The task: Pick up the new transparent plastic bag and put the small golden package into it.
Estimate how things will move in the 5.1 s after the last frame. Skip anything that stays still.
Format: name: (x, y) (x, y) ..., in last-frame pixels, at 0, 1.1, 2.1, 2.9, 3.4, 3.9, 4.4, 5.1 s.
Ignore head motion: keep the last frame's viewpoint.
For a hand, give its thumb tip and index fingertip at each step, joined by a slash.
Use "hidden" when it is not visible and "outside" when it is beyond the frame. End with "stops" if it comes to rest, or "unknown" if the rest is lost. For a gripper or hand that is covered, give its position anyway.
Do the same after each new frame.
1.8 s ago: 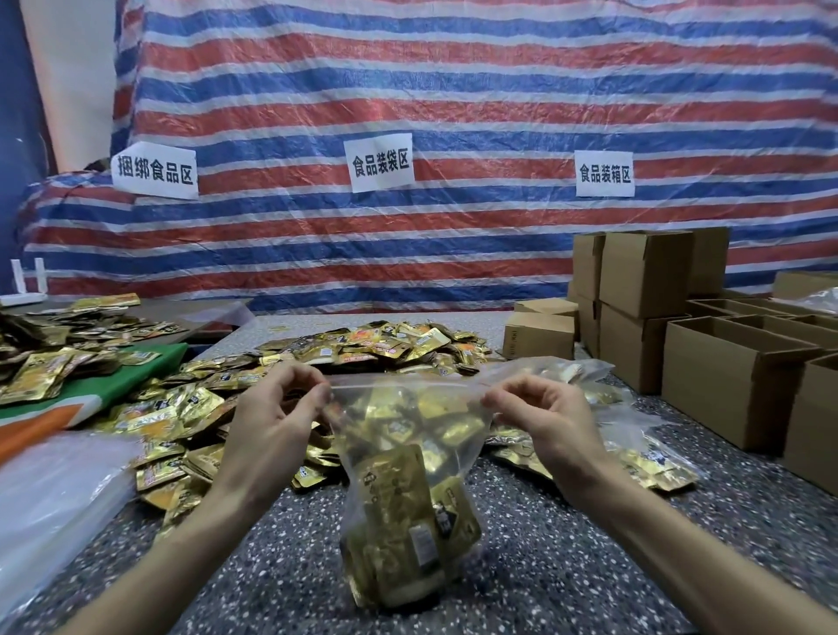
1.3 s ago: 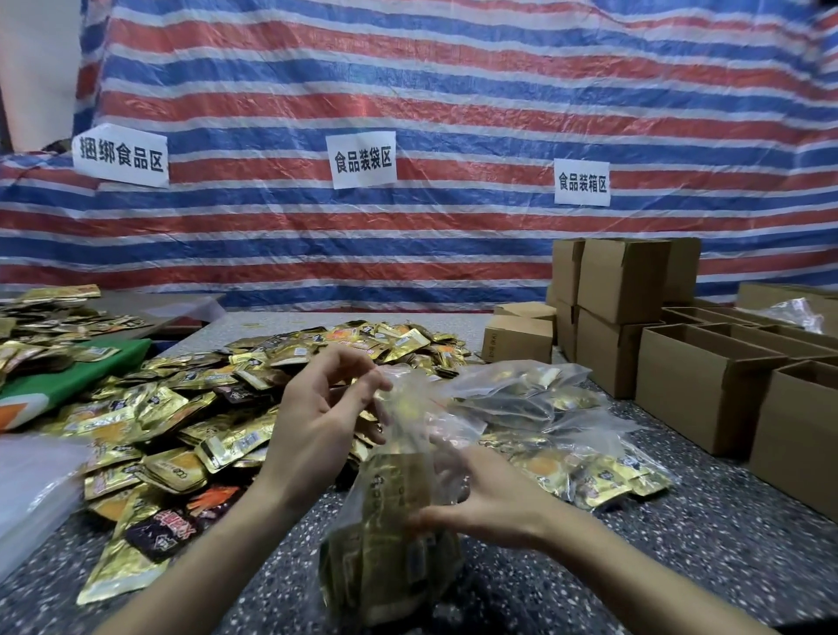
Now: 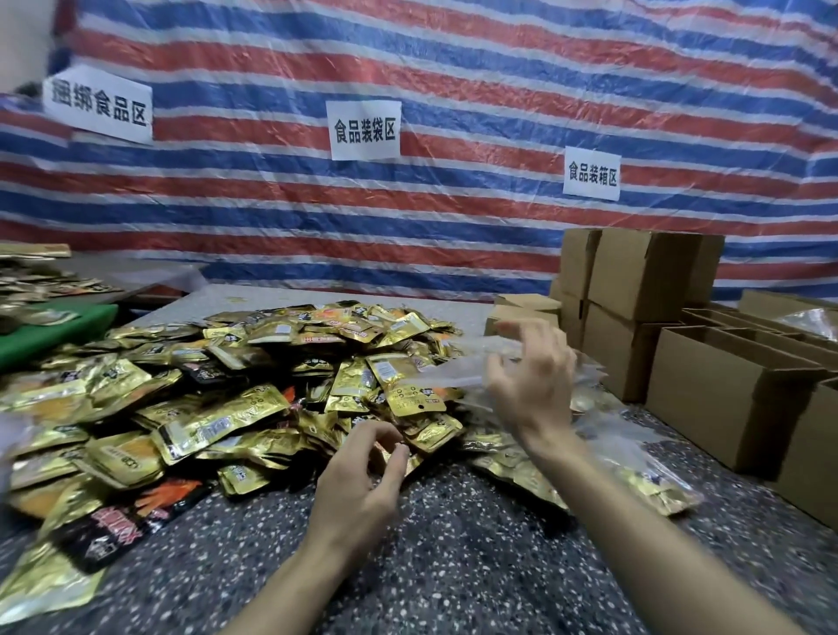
clear zip bag: hidden hidden outside (351, 487) (339, 496) (340, 468) (360, 510) (350, 510)
bundle of gold snack packets: (223, 423) (223, 423) (223, 423) (223, 423) (223, 423) (223, 423) (238, 412) (236, 444)
left hand: (407, 449)/(405, 445) (53, 472)/(46, 457) outside (382, 458)/(398, 512) (387, 480)/(376, 523) (326, 446)/(328, 508) (202, 463)/(203, 395) (220, 449)/(231, 428)
right hand: (489, 357)/(490, 332) (399, 466)/(393, 452) (404, 468)/(394, 458) (372, 475)/(372, 457) (377, 471)/(387, 482) (428, 437)/(443, 438) (418, 452)/(425, 447) (404, 455)/(413, 447)

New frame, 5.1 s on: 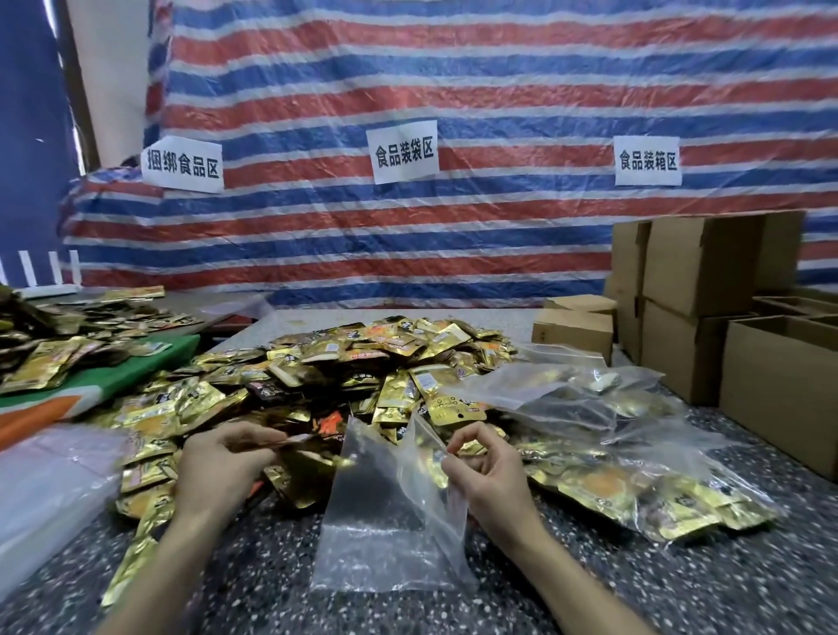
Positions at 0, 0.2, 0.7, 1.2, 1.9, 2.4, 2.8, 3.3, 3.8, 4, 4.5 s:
clear zip bag: (393, 513) (394, 520) (395, 528) (397, 539) (430, 545) (431, 527) (416, 481) (473, 449) (471, 445) (471, 453) (464, 465)
bundle of gold snack packets: (291, 452) (280, 459) (279, 410) (417, 433) (444, 472) (460, 436) (476, 425) (461, 488) (461, 485) (463, 489) (459, 505)
bundle of gold snack packets: (301, 479) (303, 490) (282, 565) (282, 565) (282, 565) (282, 565) (282, 565) (282, 565) (327, 536) (346, 484) (572, 295)
left hand: (279, 457)/(286, 438) (262, 485)/(266, 464) (239, 365)/(247, 358) (375, 376)/(379, 393) (423, 382)/(424, 398) (433, 430)/(403, 460) (415, 413)/(418, 429) (396, 394)/(401, 409) (372, 568)/(362, 475) (369, 456)/(345, 393) (465, 264)/(412, 220)
right hand: (442, 461)/(450, 454) (440, 461)/(448, 453) (436, 458)/(447, 453) (457, 447)/(461, 446) (441, 438)/(432, 422) (453, 442)/(451, 414) (466, 444)/(472, 413) (560, 382)/(517, 364) (544, 385)/(507, 372) (544, 385)/(504, 370) (536, 386)/(496, 378)

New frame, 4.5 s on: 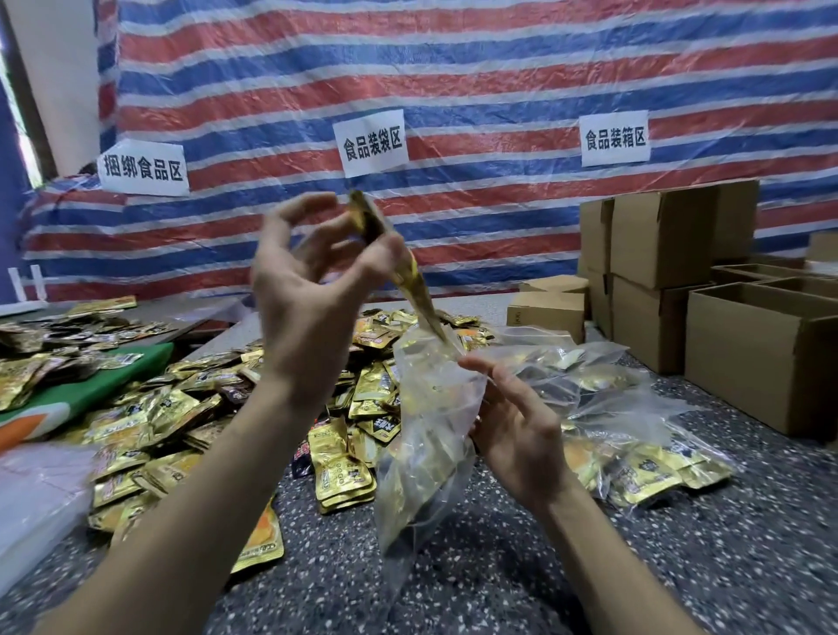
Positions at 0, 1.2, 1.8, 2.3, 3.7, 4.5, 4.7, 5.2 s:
clear zip bag: (426, 452) (388, 456) (379, 469) (374, 478) (380, 424) (361, 421) (354, 428) (355, 427)
bundle of gold snack packets: (419, 491) (376, 497) (361, 528) (359, 542) (383, 455) (357, 450) (347, 456) (338, 457)
bundle of gold snack packets: (403, 272) (380, 449) (336, 484) (312, 510) (298, 369) (198, 389) (163, 402) (45, 413)
left hand: (398, 251)/(348, 210) (337, 324)/(366, 315) (355, 400)/(356, 452) (342, 390)/(352, 407) (287, 343)/(314, 359) (300, 349)/(316, 361) (298, 350)/(316, 365) (274, 342)/(307, 357)
right hand: (492, 369)/(453, 364) (432, 413)/(437, 403) (446, 396)/(445, 386) (436, 399)/(442, 389) (448, 335)/(435, 351) (320, 340)/(321, 301) (292, 357)/(303, 354) (281, 347)/(300, 353)

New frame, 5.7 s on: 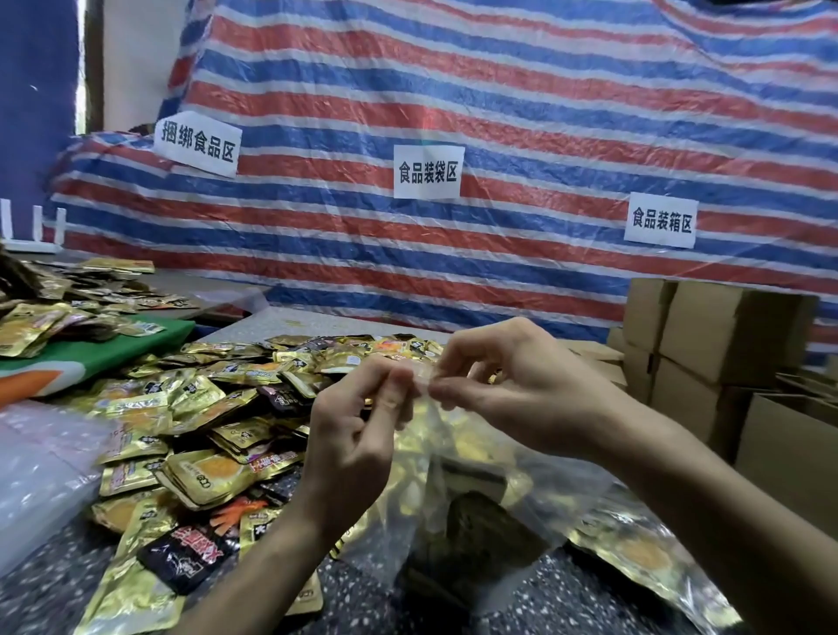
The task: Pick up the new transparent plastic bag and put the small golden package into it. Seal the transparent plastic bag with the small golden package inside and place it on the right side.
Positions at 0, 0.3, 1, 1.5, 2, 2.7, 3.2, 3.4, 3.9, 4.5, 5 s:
clear zip bag: (465, 504) (465, 500) (478, 498) (491, 497) (490, 503) (643, 313) (638, 430) stops
bundle of gold snack packets: (456, 530) (450, 532) (449, 527) (456, 528) (449, 543) (590, 340) hidden hidden hidden hidden hidden
bundle of gold snack packets: (487, 539) (484, 542) (484, 535) (480, 539) (470, 535) (611, 315) hidden hidden hidden hidden hidden
left hand: (402, 373)/(425, 391) (405, 369)/(416, 401) (396, 365)/(412, 392) (391, 366)/(413, 385) (408, 379)/(433, 396) (480, 447)/(498, 427) (491, 468)/(508, 470) (480, 453)/(493, 453) (448, 445)/(448, 423) (67, 484)/(12, 484) (93, 382)/(76, 396)
right hand: (422, 385)/(436, 401) (465, 397)/(479, 414) (571, 433)/(578, 449) (564, 452)/(566, 467) (465, 606)/(483, 460) (604, 321)/(603, 294) (633, 424)/(609, 386) (588, 390)/(563, 359) (466, 481)/(460, 460) (456, 497)/(449, 475) (458, 492)/(453, 460)

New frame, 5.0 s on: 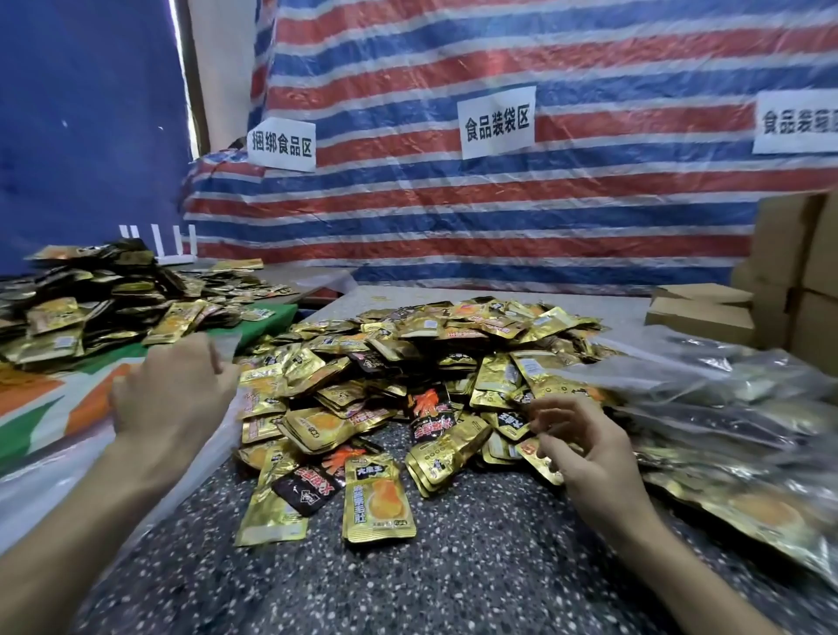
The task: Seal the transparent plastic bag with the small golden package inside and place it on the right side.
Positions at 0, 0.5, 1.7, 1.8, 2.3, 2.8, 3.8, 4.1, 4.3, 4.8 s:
clear zip bag: (209, 426) (483, 399) (532, 426) (534, 429) (508, 421) (553, 467) (495, 529) (533, 539) (544, 545) (510, 544)
bundle of gold snack packets: (448, 453) hidden hidden hidden hidden (457, 446) (497, 364) (509, 371) stops
left hand: (229, 353)/(219, 364) (571, 429)/(567, 427) (509, 403)/(504, 435) (508, 405)/(508, 434) (463, 359)/(447, 382) (466, 446)/(447, 426) (503, 397)/(501, 358) (513, 400)/(507, 359) (515, 391)/(504, 350) (511, 393)/(502, 346)
right hand: (538, 438)/(529, 408) (630, 368)/(586, 403) (600, 414)/(616, 415) (606, 412)/(613, 397) (597, 432)/(585, 440) (660, 409)/(635, 410) (575, 441)/(560, 446) (589, 431)/(573, 430) (563, 420)/(579, 428) (546, 437)/(543, 433)

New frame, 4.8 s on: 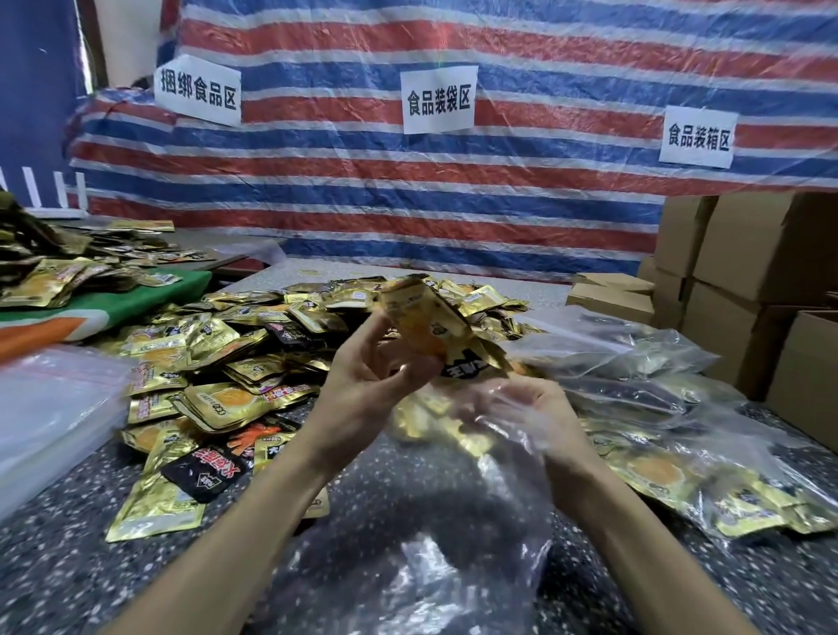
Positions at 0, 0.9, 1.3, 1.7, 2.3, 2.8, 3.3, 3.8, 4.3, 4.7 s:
clear zip bag: (426, 517) (457, 484) (463, 458) (467, 435) (461, 438) (462, 439) (464, 440) (485, 450) (479, 444) (428, 438)
bundle of gold snack packets: (436, 333) (474, 422) (477, 407) (460, 461) (452, 491) (451, 496) (458, 492) (476, 497) (471, 503) (424, 507)
bundle of gold snack packets: (288, 478) (288, 478) (288, 478) (288, 478) (297, 473) (332, 407) (514, 129) (616, 302) (566, 411) (490, 420)
left hand: (433, 361)/(428, 314) (460, 414)/(468, 415) (456, 387)/(440, 377) (462, 367)/(440, 324) (335, 460)/(282, 436) (348, 424)/(340, 406) (451, 208)/(448, 174) (511, 362)/(507, 286) (484, 393)/(467, 371) (469, 373)/(407, 359)
right hand: (468, 407)/(465, 404) (492, 380)/(499, 372) (526, 358)/(531, 347) (529, 351)/(526, 339) (520, 355)/(519, 343) (520, 354)/(519, 344) (526, 355)/(518, 341) (554, 343)/(533, 330) (532, 346)/(526, 329) (479, 390)/(475, 389)

